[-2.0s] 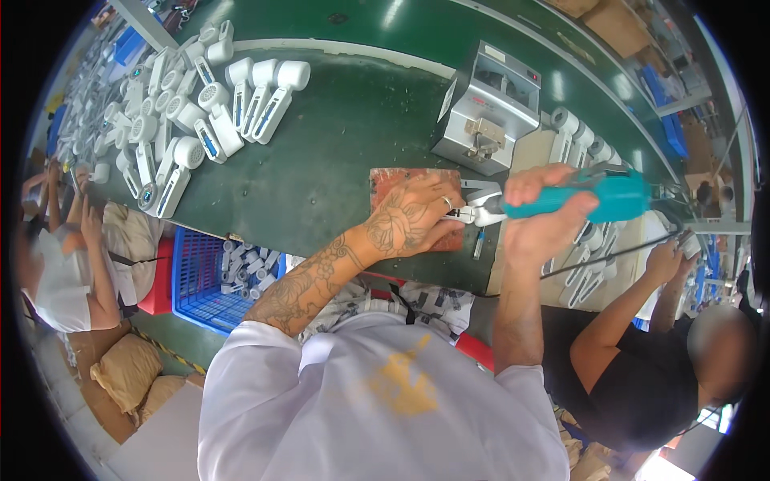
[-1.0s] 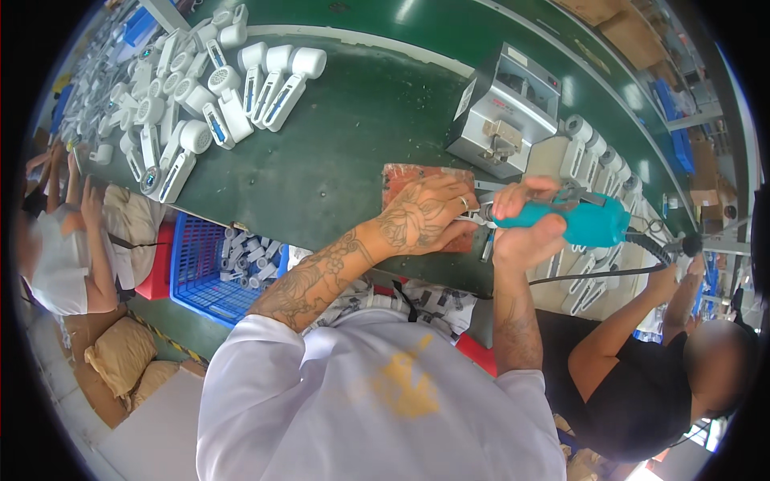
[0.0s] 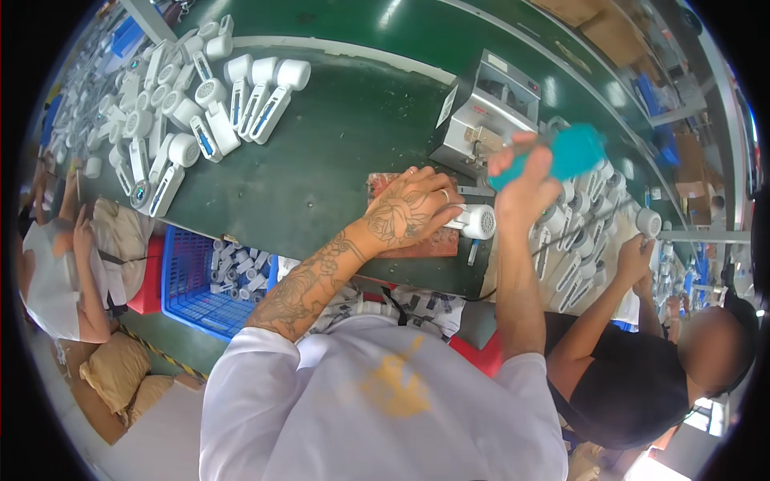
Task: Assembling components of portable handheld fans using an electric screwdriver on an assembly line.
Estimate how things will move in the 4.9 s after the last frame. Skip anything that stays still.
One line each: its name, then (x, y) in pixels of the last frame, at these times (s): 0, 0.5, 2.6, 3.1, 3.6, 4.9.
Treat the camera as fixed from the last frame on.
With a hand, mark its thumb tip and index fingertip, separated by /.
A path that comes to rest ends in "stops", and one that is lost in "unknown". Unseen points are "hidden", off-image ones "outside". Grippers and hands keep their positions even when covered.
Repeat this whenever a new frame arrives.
teal electric screwdriver: (556, 159) (545, 186) (570, 272) (544, 305) (564, 341) (523, 180)
white handheld fan: (462, 219) (461, 222) (458, 240) hidden hidden hidden
white handheld fan: hidden hidden hidden (531, 226) (526, 215) (427, 242)
left hand: (454, 213)/(457, 202) (456, 214)/(455, 203) (433, 247)/(435, 228) (184, 81)/(180, 69) (528, 236)/(521, 213) (418, 236)/(447, 232)
right hand: (543, 142)/(516, 137) (534, 180)/(507, 173) (556, 266)/(537, 236) (531, 318)/(505, 275) (545, 355)/(520, 309) (461, 273)/(499, 238)

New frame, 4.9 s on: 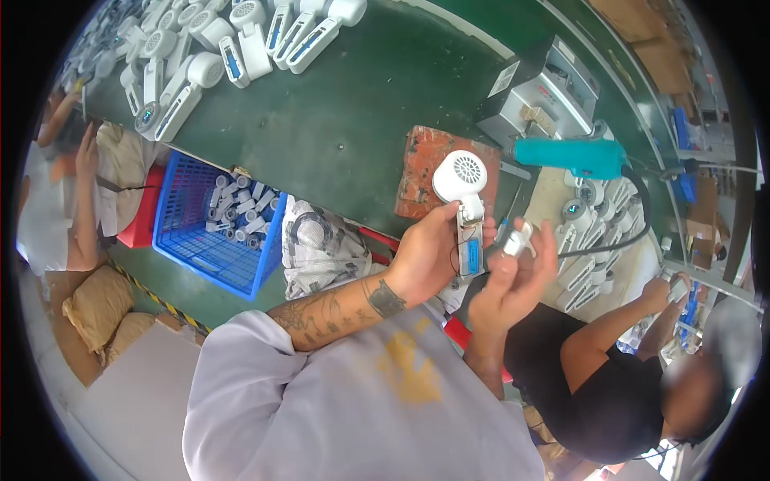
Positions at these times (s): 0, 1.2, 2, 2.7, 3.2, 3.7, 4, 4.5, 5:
teal electric screwdriver: (568, 156) (568, 156) (568, 156) (568, 156) (568, 156) (583, 185) (600, 253) (617, 140) (610, 164)
white handheld fan: (467, 210) (470, 211) (467, 214) (456, 216) (447, 187) (472, 181) (489, 192) (501, 188) (501, 181)
white fan handle cover: (519, 239) (486, 249) (479, 246) (465, 246) (447, 216) (444, 182) (463, 192) hidden hidden
left hand: (454, 203)/(483, 205) (456, 211)/(480, 208) (454, 204)/(479, 210) (465, 223)/(473, 209) (439, 183)/(453, 175) (449, 192)/(462, 160) (467, 202)/(475, 177) (492, 201)/(499, 173) (491, 193)/(499, 165)
right hand: (495, 251)/(540, 223) (467, 243)/(500, 210) (463, 245)/(495, 213) (448, 258)/(487, 219) (451, 249)/(449, 246) (558, 172)/(568, 155) (595, 242)/(582, 218) (610, 121)/(590, 106) (600, 146)/(574, 129)

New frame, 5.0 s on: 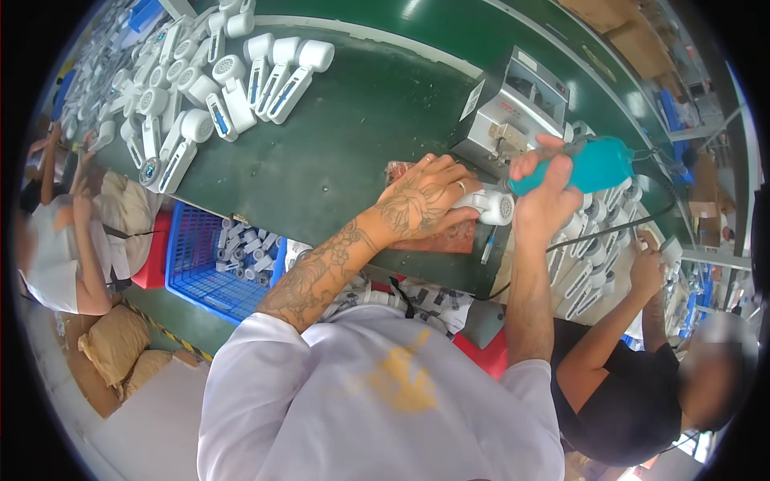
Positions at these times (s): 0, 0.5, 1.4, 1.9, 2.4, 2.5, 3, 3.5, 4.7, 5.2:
teal electric screwdriver: (575, 168) (557, 167) (600, 261) (574, 195) stops
white handheld fan: (474, 203) (471, 204) (479, 214) (469, 219) (448, 227) (449, 227) (430, 230) (445, 239) (619, 269) (613, 260)
white fan handle cover: hidden hidden hidden (460, 232) (459, 251) (460, 252) (448, 256) (499, 281) hidden hidden
left hand: (470, 215)/(474, 186) (469, 217)/(474, 187) (466, 230)/(470, 210) (460, 234)/(453, 216) (437, 246)/(440, 232) (437, 247)/(440, 232) (408, 213)/(444, 216) (417, 228)/(453, 225) unknown
right hand: (563, 152)/(538, 139) (540, 156)/(520, 157) (596, 274)/(573, 216) (481, 262)/(519, 235) (445, 264)/(475, 228) (444, 265)/(478, 231) (432, 268)/(463, 232) (465, 285)/(487, 251) (637, 270)/(632, 275) (616, 282)/(616, 286)

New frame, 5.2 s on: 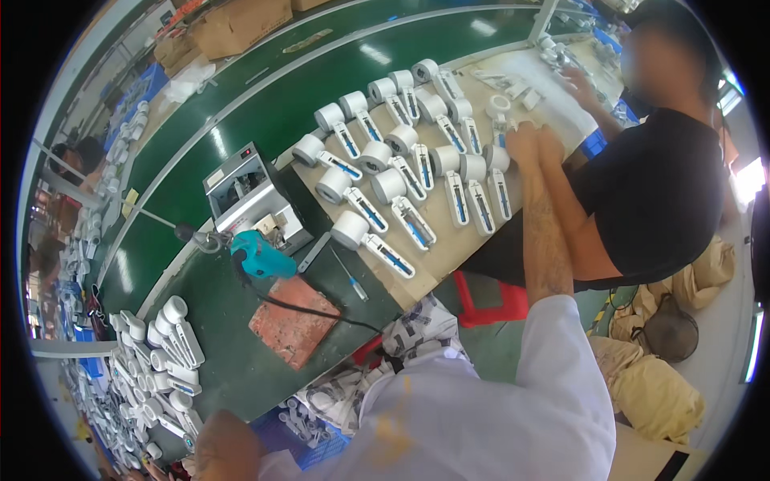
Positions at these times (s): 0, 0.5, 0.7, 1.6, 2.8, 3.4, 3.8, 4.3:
teal electric screwdriver: (261, 256) (261, 256) (261, 256) (345, 255) (431, 273) (358, 281) (247, 228) (235, 217)
white handheld fan: (371, 244) (371, 244) (371, 244) (371, 244) (360, 244) (322, 285) (308, 293) (301, 280)
right hand: (523, 131)/(529, 132) (512, 133)/(524, 116) (396, 361)/(382, 337) (331, 278)/(318, 253) (458, 272)/(422, 264) (407, 243)/(366, 239) (248, 213)/(250, 204) (236, 206)/(246, 213)

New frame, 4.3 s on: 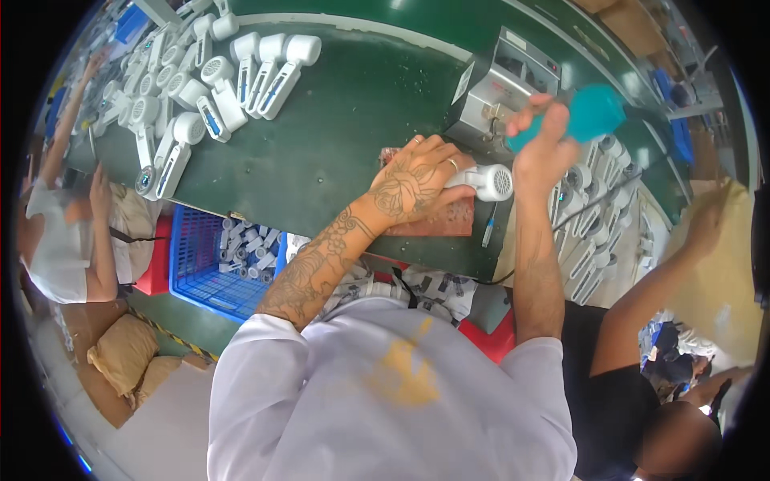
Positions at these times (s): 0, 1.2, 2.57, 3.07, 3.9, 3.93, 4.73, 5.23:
teal electric screwdriver: (571, 118) (578, 112) (581, 213) (573, 297) (576, 304) (576, 303) (592, 189) (575, 121)
white handheld fan: (472, 179) (471, 184) (477, 197) hidden hidden hidden hidden hidden
white handheld fan: (563, 187) (563, 187) (563, 187) (563, 187) (535, 210) (525, 213) (482, 200) (475, 191)
left hand: (466, 193)/(469, 165) (463, 188)/(469, 166) (464, 206)/(462, 190) (370, 52)/(361, 41) (525, 219)/(528, 197) (512, 222)/(518, 199) (473, 210)/(474, 194) (473, 202)/(472, 173)
right hand: (561, 105)/(536, 105) (562, 94)/(545, 95) (587, 214)/(554, 180) (567, 313)/(543, 267) (574, 316)/(551, 273) (574, 315)/(551, 271) (609, 189)/(559, 145) (561, 101)/(542, 102)

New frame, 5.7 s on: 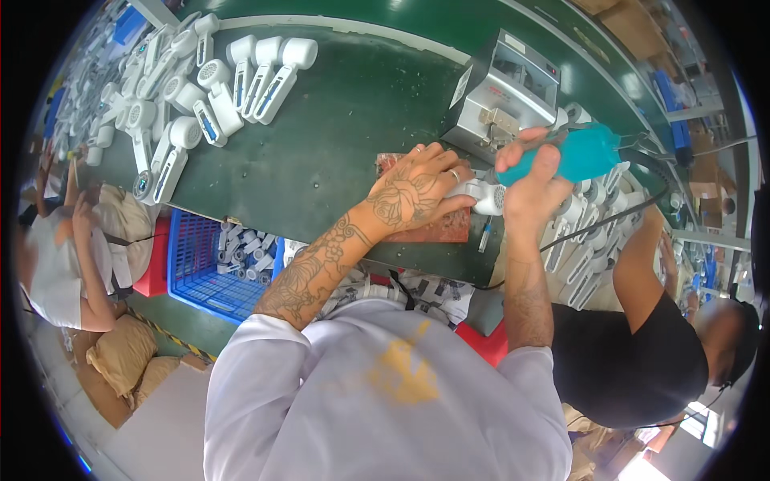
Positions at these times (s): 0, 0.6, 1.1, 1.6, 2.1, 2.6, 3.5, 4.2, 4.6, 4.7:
teal electric screwdriver: (565, 156) (565, 150) (564, 118) (563, 182) (561, 187) (560, 194) (583, 341) (574, 258) (549, 193) (549, 193)
white handheld fan: hidden hidden hidden hidden hidden hidden (569, 229) (523, 212) (444, 219) (437, 221)
left hand: (467, 203)/(470, 173) (468, 201)/(467, 173) (460, 191)/(463, 173) (462, 193)/(464, 176) (462, 194)/(468, 177) (460, 220)/(462, 193) (571, 257)/(548, 228) (502, 227)/(498, 205) (441, 228)/(442, 214) (442, 232)/(443, 219)
right hand: (550, 142)/(528, 135) (555, 135)/(531, 131) (547, 101)/(529, 103) (548, 172)/(526, 158) (552, 180)/(526, 166) (563, 196)/(529, 181) (575, 354)/(560, 307) (553, 261)/(562, 238) (511, 226)/(546, 205) (465, 252)/(504, 220)

